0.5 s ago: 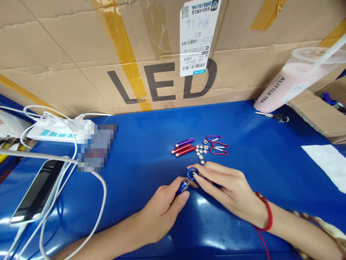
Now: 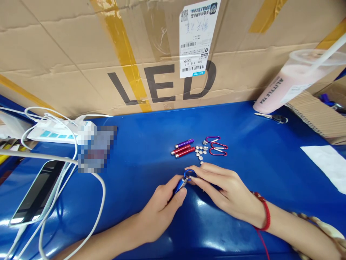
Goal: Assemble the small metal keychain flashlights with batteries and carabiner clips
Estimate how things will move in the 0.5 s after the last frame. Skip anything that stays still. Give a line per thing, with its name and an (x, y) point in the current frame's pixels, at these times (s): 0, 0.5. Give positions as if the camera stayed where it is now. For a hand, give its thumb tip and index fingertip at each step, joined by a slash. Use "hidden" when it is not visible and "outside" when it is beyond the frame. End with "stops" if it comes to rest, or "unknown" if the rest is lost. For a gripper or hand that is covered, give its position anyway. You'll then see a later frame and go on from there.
left hand: (186, 188)/(190, 189) (181, 181)/(186, 175)
right hand: (197, 181)/(184, 171) (200, 173)/(191, 171)

